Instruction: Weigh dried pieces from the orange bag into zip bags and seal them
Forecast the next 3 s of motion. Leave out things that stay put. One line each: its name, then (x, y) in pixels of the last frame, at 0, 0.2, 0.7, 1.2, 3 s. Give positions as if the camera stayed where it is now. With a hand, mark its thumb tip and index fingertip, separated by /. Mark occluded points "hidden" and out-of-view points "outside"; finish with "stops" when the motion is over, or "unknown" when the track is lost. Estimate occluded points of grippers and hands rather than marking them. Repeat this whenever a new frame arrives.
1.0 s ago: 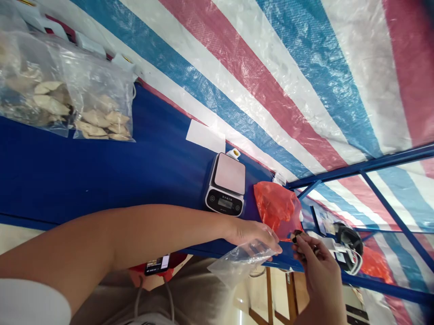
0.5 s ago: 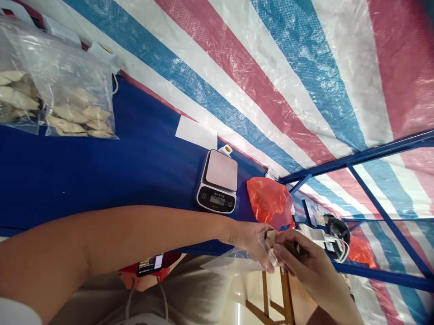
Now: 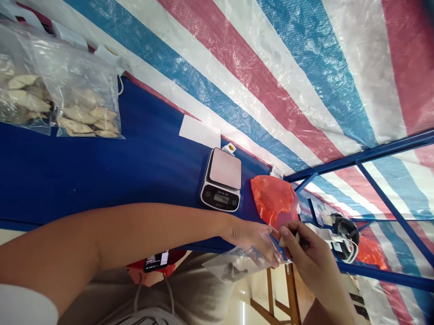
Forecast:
clear zip bag: (241, 262) (242, 261) (241, 259) (239, 264) (227, 232)
handful of dried slices: (298, 239) (295, 237) (296, 235) (293, 235) (223, 245)
left hand: (269, 274)/(282, 254) (272, 272)/(283, 260) (279, 263)/(281, 254) (283, 266)/(287, 264) (250, 209)/(264, 203)
right hand: (280, 230)/(278, 235) (275, 229)/(271, 230) (280, 225)/(274, 224) (278, 223)/(275, 224) (161, 258)/(163, 238)

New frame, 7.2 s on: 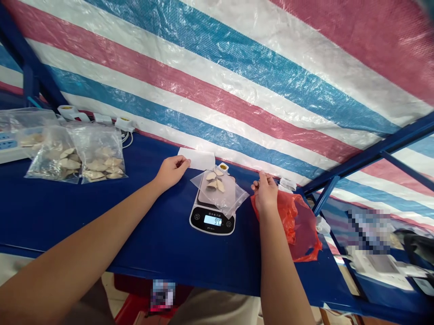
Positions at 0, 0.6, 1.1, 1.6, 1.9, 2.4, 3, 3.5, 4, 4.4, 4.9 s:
orange plastic bag: (294, 225) (294, 225) (294, 225) (294, 225) (294, 225) (285, 222) (287, 218) (280, 222) (280, 237) (284, 241) (291, 223)
left hand: (190, 162)/(187, 169) (191, 162)/(187, 170) (191, 162)/(187, 170) (193, 164)/(189, 171) (195, 165)/(191, 170) (195, 167)/(192, 171) stops
right hand: (261, 166)/(262, 176) (259, 167)/(258, 177) (255, 174)/(260, 174) (265, 173)/(267, 178) (259, 183)/(258, 194) (309, 236)/(302, 237) (289, 204)/(282, 214) (291, 235)/(282, 228) (290, 252)/(281, 248) (287, 257)/(278, 250) (291, 223)/(294, 225)

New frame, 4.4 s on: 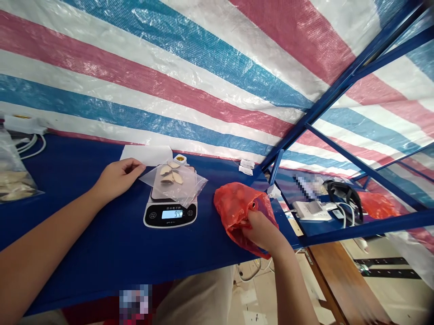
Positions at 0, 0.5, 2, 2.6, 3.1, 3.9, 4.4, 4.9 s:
orange plastic bag: (242, 214) (244, 197) (244, 197) (244, 197) (244, 197) (244, 197) (263, 205) (266, 212)
small dried slice: hidden (246, 199) (186, 192) (186, 192) (186, 192) (200, 195) hidden hidden
right hand: (247, 226)/(239, 223) (246, 197)/(250, 198) (200, 197)/(204, 196) (203, 197)/(208, 197) (202, 198)/(203, 195) (202, 196)/(201, 196) (265, 207)/(263, 200) (267, 208)/(257, 198)

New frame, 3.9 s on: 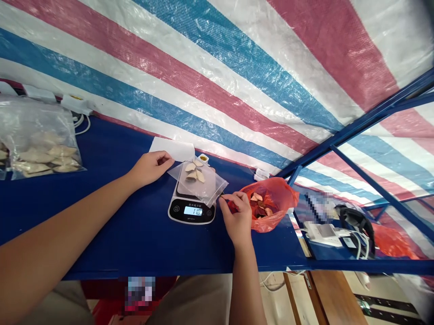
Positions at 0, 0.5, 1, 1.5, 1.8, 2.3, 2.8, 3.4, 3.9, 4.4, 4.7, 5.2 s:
orange plastic bag: (267, 204) (280, 219) (285, 226) (277, 217) (274, 212) (257, 195) (249, 210) (257, 222) (261, 202) stops
pale dried slice: hidden hidden hidden hidden hidden hidden hidden hidden hidden hidden (238, 199) (240, 187)
left hand: (176, 162)/(171, 166) (175, 162)/(172, 165) (175, 162)/(171, 165) (176, 162)/(171, 165) (175, 162)/(171, 164) (175, 161)/(171, 164) (176, 162)/(172, 165) (176, 163)/(171, 165) (176, 164)/(172, 166) (176, 163)/(172, 166) (177, 163)/(173, 167) (180, 156)/(176, 158)
right hand: (225, 198)/(223, 198) (281, 220)/(279, 213) (284, 222)/(274, 210) unknown

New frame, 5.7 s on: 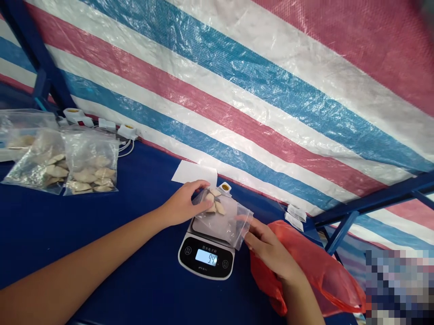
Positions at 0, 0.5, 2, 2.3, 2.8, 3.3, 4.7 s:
handful of dried slices: (214, 202) (218, 207) (217, 211) stops
brown dried slice: hidden hidden (253, 228) (249, 222) (256, 219) (257, 219) (231, 214)
left hand: (212, 202)/(210, 187) (215, 205)/(217, 186) (209, 202)/(211, 186) (207, 199)/(209, 180) (186, 164)/(191, 164) (189, 168)/(188, 168) (187, 169)/(179, 183)
right hand: (240, 229)/(233, 221) (228, 231)/(230, 211) (252, 222)/(247, 219) (249, 219)/(246, 219) (255, 218)/(253, 224) (259, 218)/(257, 222) (248, 224)/(250, 222)

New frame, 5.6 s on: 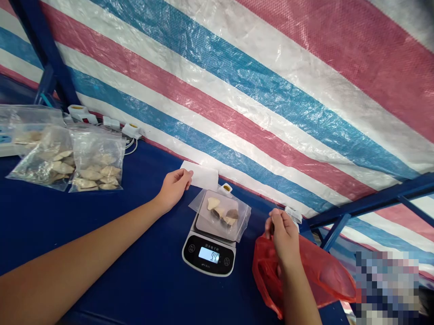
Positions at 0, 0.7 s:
pale dried slice: (271, 218) (289, 235)
right hand: (271, 208)/(269, 216) (285, 217)/(281, 236)

